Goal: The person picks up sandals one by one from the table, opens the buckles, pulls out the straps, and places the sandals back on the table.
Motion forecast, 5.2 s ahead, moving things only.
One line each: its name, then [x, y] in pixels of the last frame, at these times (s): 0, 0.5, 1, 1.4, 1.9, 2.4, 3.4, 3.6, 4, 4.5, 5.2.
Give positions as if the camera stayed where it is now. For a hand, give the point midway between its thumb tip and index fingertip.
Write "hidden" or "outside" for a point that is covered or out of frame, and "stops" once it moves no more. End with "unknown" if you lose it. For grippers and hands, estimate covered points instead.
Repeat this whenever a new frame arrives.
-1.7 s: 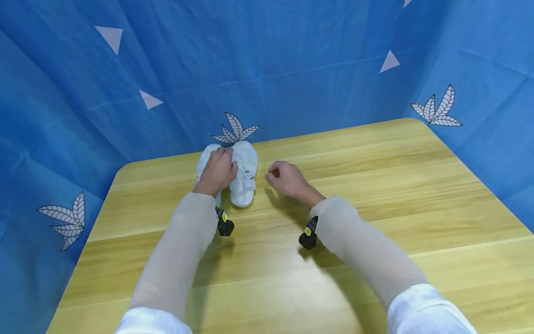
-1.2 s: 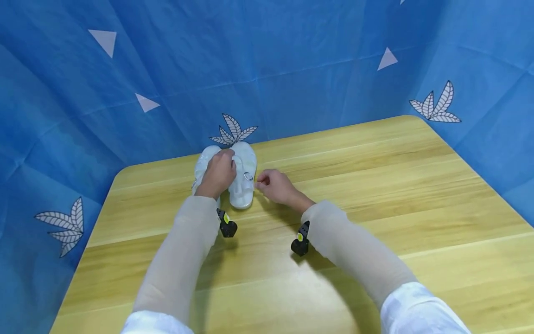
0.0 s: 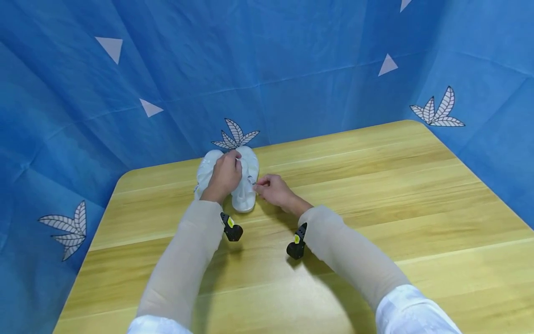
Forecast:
white translucent sandal: [246, 177] [248, 179] [258, 186] [267, 195] [279, 210] [286, 226] [294, 251] stops
left hand: [243, 159] [246, 161] [255, 169] [265, 180] [274, 200] [278, 218] [283, 249] [284, 243] [297, 236] [308, 257] [308, 263]
right hand: [257, 187] [261, 189] [273, 193] [285, 203] [298, 222] [306, 241] [320, 267] [320, 269] [320, 268] stops

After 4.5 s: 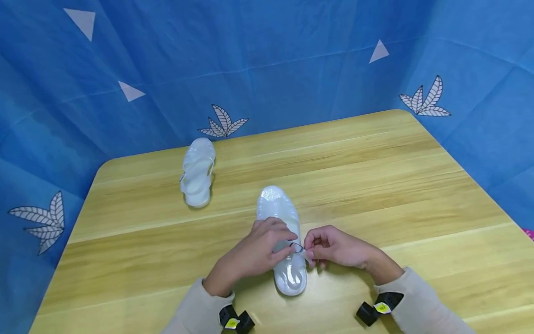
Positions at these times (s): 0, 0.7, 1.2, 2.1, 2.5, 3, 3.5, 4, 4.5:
right hand: [308, 254] [306, 253] [305, 252] [304, 251] [304, 251] [303, 250] [301, 249] stops

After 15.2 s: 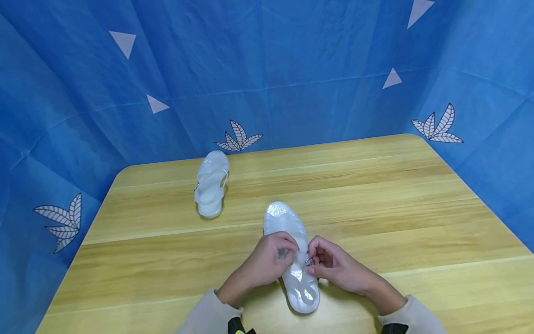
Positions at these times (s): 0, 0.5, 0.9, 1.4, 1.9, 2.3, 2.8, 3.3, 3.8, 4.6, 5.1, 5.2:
white translucent sandal: [294, 255] [294, 255] [293, 255] [297, 247] [306, 221] [312, 198] [317, 182] [318, 171] stops
left hand: [297, 252] [284, 232] [272, 245] [279, 235] [292, 214] [301, 202] [308, 185] [312, 178] [311, 179] [269, 189] [240, 181] [233, 180]
right hand: [311, 264] [311, 262] [310, 282] [308, 272] [317, 243] [324, 220] [327, 201] [329, 189] [328, 188] [315, 190] [288, 190] [284, 190]

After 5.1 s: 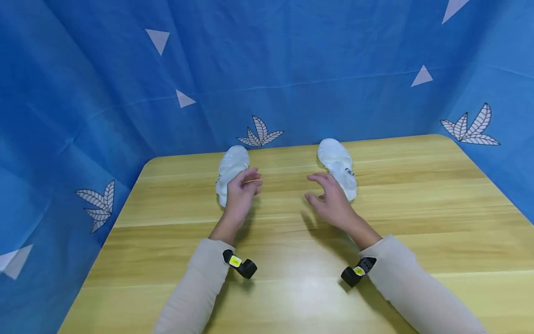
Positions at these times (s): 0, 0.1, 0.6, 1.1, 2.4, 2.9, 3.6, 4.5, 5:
white translucent sandal: [232, 174] [232, 174] [232, 174] [232, 174] [244, 181] [261, 191] [287, 213] [306, 239] [312, 249]
left hand: [261, 175] [254, 174] [228, 168] [221, 176] [240, 184] [258, 195] [284, 222] [303, 253] [308, 263]
right hand: [308, 186] [304, 186] [283, 181] [266, 175] [254, 176] [274, 186] [305, 209] [328, 239] [334, 250]

